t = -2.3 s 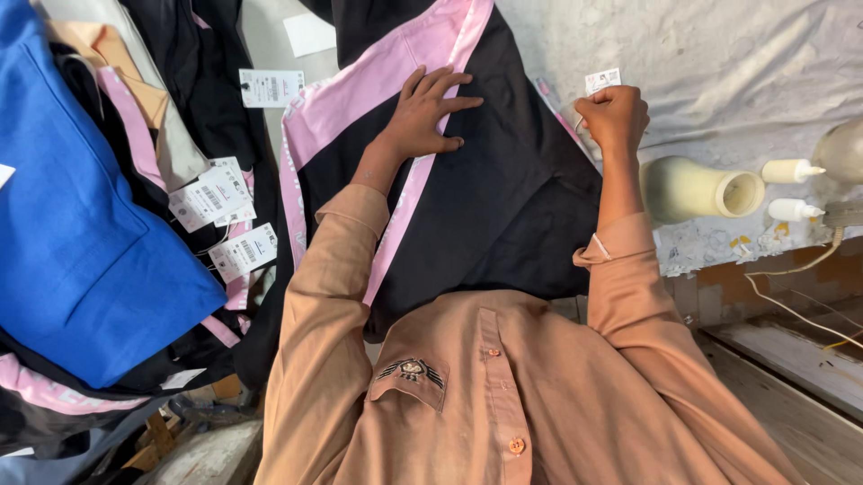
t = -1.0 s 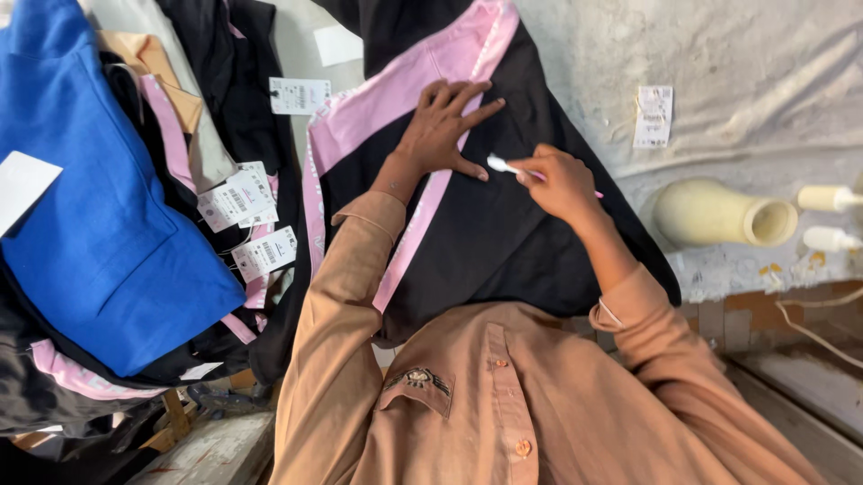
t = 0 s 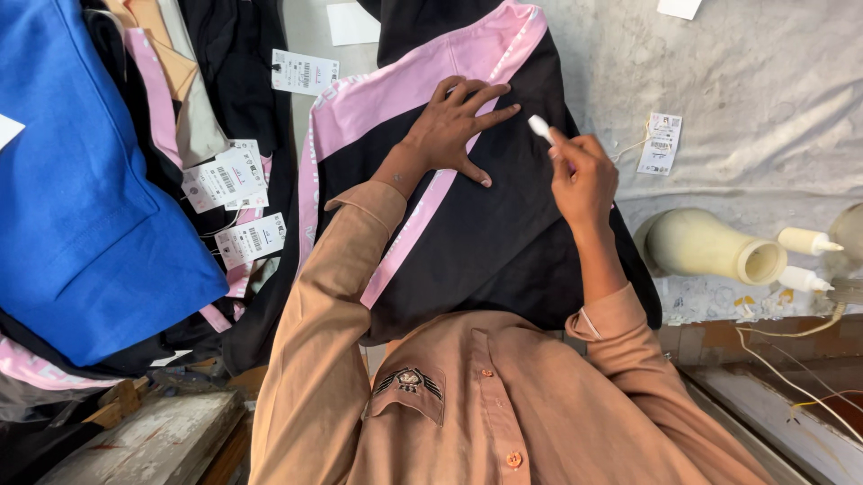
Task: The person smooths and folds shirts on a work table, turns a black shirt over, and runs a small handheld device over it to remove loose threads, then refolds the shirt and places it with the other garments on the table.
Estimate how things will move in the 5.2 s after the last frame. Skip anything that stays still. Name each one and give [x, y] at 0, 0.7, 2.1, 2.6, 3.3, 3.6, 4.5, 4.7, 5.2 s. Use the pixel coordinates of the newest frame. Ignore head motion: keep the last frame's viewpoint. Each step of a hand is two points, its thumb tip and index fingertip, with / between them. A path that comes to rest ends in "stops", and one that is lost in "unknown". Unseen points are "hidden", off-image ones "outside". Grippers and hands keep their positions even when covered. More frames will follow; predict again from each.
black hoodie with pink stripes: [492, 209] [492, 209] [492, 209] [492, 209] [492, 209] [467, 179] [470, 148] [473, 167] [493, 227]
pink and white toothbrush: [558, 148] [520, 181] [477, 198] [479, 195] [620, 120] [620, 122] hidden hidden hidden
left hand: [482, 190]/[517, 109] [482, 193]/[516, 111] [467, 182]/[508, 114] [467, 180]/[508, 112] [525, 335]/[526, 323] [407, 292]/[361, 274] [370, 314]/[367, 319] [418, 322]/[392, 307] [389, 358]/[394, 342]
right hand: [545, 152]/[543, 134] [523, 183]/[525, 163] [473, 188]/[485, 194] [478, 185]/[493, 190] [584, 169]/[601, 157] [519, 278]/[523, 266] unknown

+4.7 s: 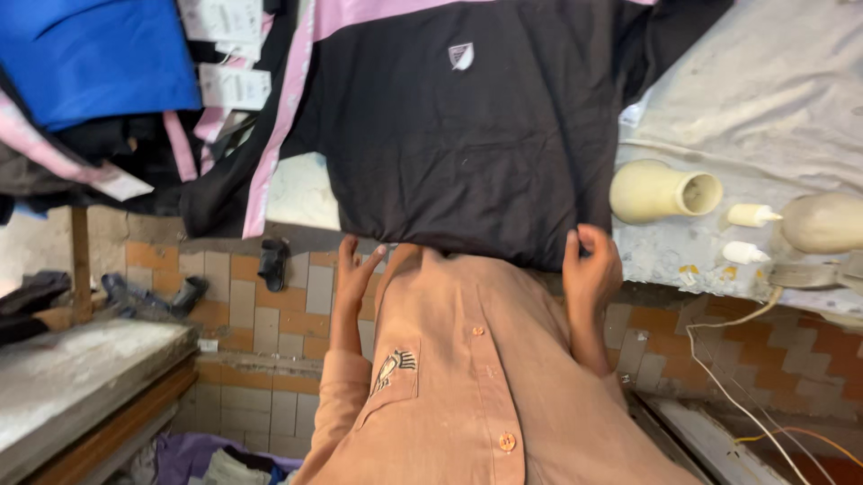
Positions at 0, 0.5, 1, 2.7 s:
black hoodie with pink stripes: [465, 115] [472, 175] [481, 148] [506, 112]
left hand: [382, 247]/[361, 231] [344, 258]/[353, 250] [384, 287]/[390, 285] unknown
right hand: [571, 231]/[585, 224] [634, 251]/[625, 258] [590, 263]/[598, 265] [596, 182]/[604, 186]

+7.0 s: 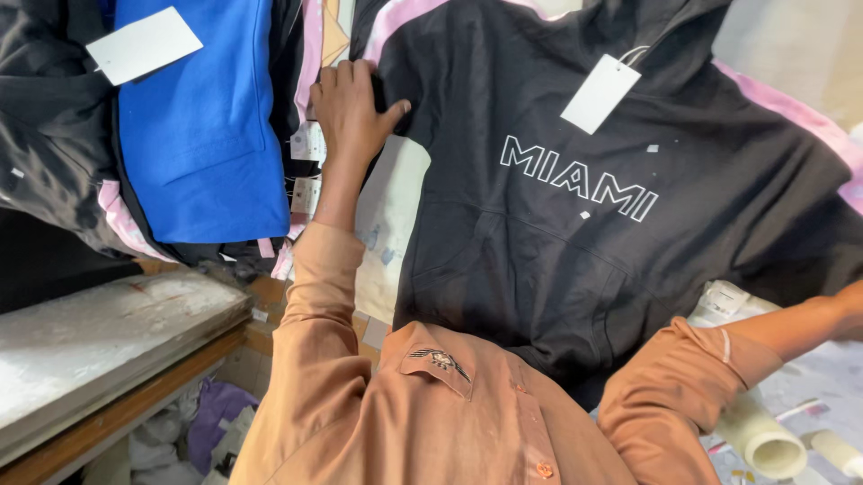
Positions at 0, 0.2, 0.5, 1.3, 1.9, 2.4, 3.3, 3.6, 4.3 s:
black hoodie with pink stripes: [560, 189] [560, 191] [564, 201] [550, 219] [534, 235] [537, 234] [532, 248] [534, 250] [650, 215]
left hand: [400, 102]/[366, 66] [420, 74]/[404, 63] [430, 109]/[406, 57] [410, 299]/[408, 293] [370, 324]/[360, 312] [474, 386]/[480, 373] [460, 317]/[468, 317] [424, 302]/[442, 289] unknown

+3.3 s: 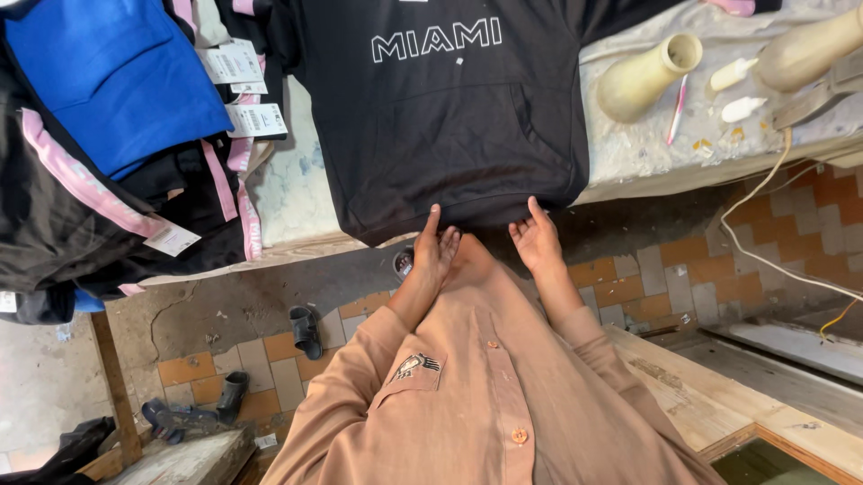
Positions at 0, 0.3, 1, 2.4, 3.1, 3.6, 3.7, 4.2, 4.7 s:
black hoodie with pink stripes: [445, 94] [445, 80] outside outside [487, 64] [473, 92] [472, 97] [491, 87] [489, 109]
cream vase-shaped stand: [645, 78] [645, 78] [645, 78] [536, 130] hidden hidden hidden hidden hidden
left hand: [434, 198]/[443, 210] [396, 202]/[406, 198] unknown
right hand: [533, 192]/[526, 189] [562, 187]/[549, 174] outside [527, 134]/[561, 95] [588, 187]/[583, 184] [565, 186]/[553, 180] [569, 196]/[556, 188] [559, 151]/[583, 118] [557, 176]/[564, 164]

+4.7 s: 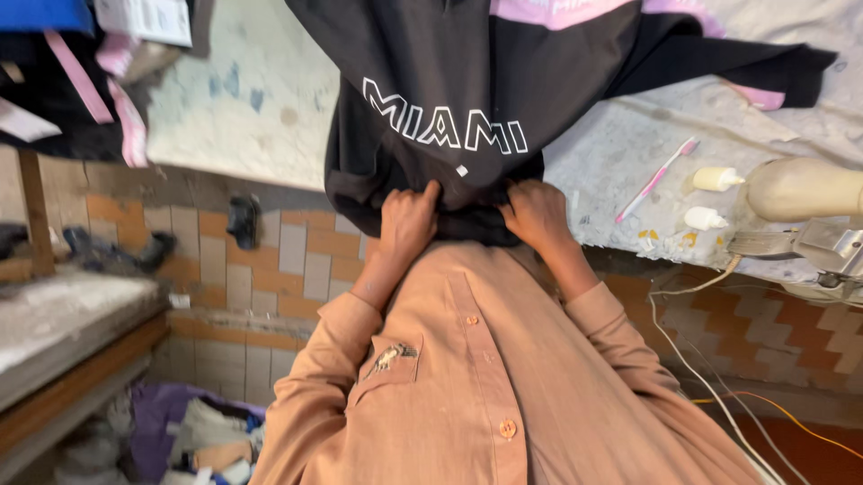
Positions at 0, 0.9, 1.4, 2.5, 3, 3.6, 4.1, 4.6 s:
black hoodie with pink stripes: [458, 101] [449, 112] [463, 91] [462, 115] [457, 137] [449, 159] [441, 153] [448, 156]
left hand: [432, 208]/[435, 192] [402, 139]/[400, 133] [492, 200]/[483, 120] [450, 130]/[445, 142] [456, 183]/[442, 167] [439, 180]/[456, 207] [450, 187]/[458, 218] [410, 180]/[405, 192]
right hand: [499, 204]/[511, 194] [514, 188]/[525, 196] [518, 169]/[519, 160] [516, 183]/[514, 169] [530, 205]/[519, 205] [496, 227]/[492, 226] [492, 229]/[482, 229] [503, 225]/[499, 212]

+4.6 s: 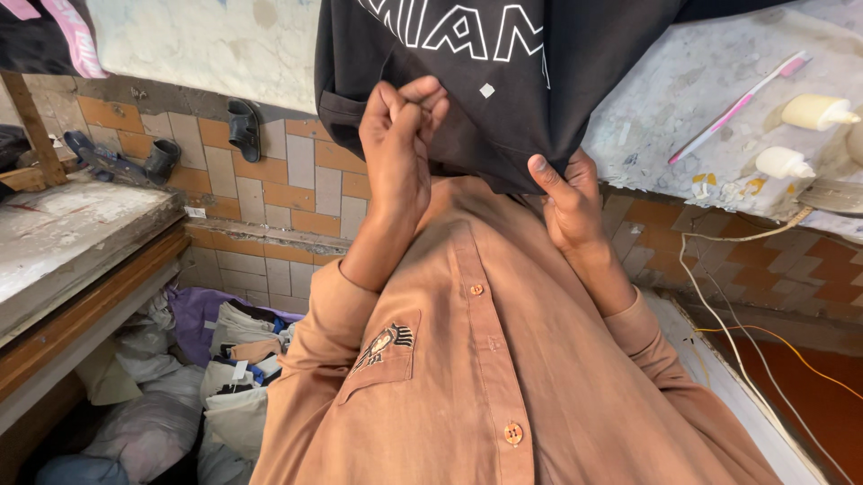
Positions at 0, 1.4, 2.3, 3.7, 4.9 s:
black hoodie with pink stripes: [472, 67] [475, 61] [466, 70] outside outside
left hand: [423, 100]/[416, 116] [389, 130]/[397, 128] [380, 147]/[389, 155] [531, 118]/[525, 33] [532, 124]/[514, 9]
right hand: [536, 163]/[532, 143] [596, 123]/[587, 173] [580, 138]/[585, 170] [520, 96]/[523, 70] [502, 70]/[488, 50]

